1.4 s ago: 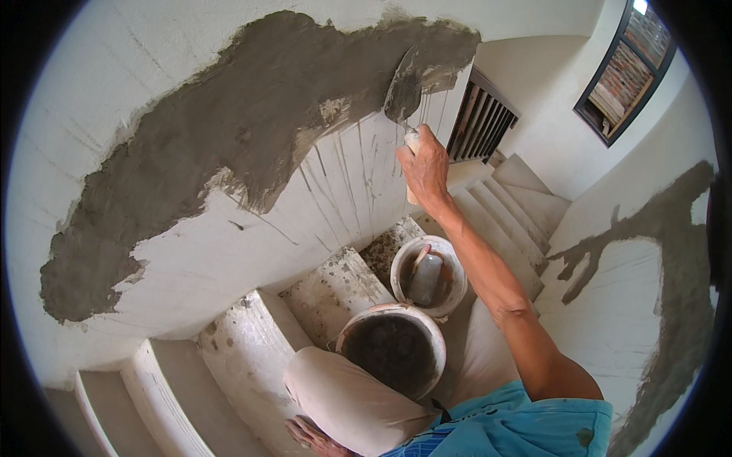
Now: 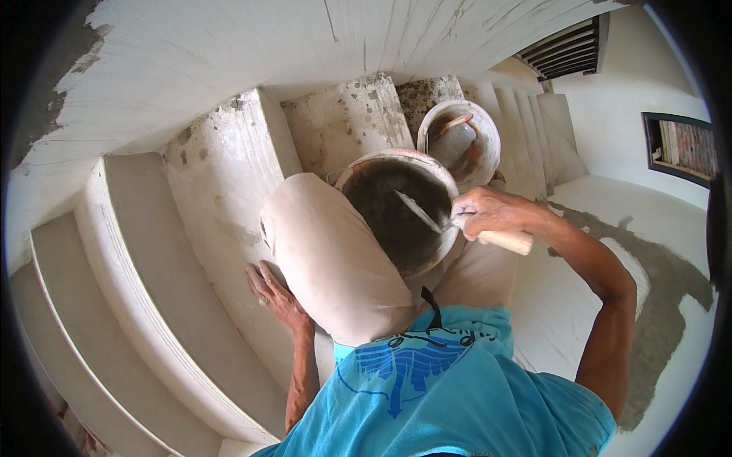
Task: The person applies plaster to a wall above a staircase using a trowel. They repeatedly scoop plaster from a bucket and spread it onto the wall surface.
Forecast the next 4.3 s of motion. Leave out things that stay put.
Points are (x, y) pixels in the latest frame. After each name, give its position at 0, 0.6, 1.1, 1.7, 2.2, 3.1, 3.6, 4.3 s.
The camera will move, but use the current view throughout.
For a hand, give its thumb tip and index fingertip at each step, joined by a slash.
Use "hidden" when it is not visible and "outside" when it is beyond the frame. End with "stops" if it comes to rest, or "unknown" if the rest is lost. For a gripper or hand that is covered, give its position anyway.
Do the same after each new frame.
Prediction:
metal trowel with wooden handle: (452, 222) (417, 221) (408, 216) (416, 220) (451, 208) (575, 40) (563, 30) (556, 29)
right hand: (475, 236)/(464, 225) (422, 225)/(419, 226) (414, 217)/(408, 222) (438, 237)/(419, 223) (491, 242)/(459, 230) (556, 77)/(553, 47) (546, 66)/(542, 39) (540, 64)/(536, 35)

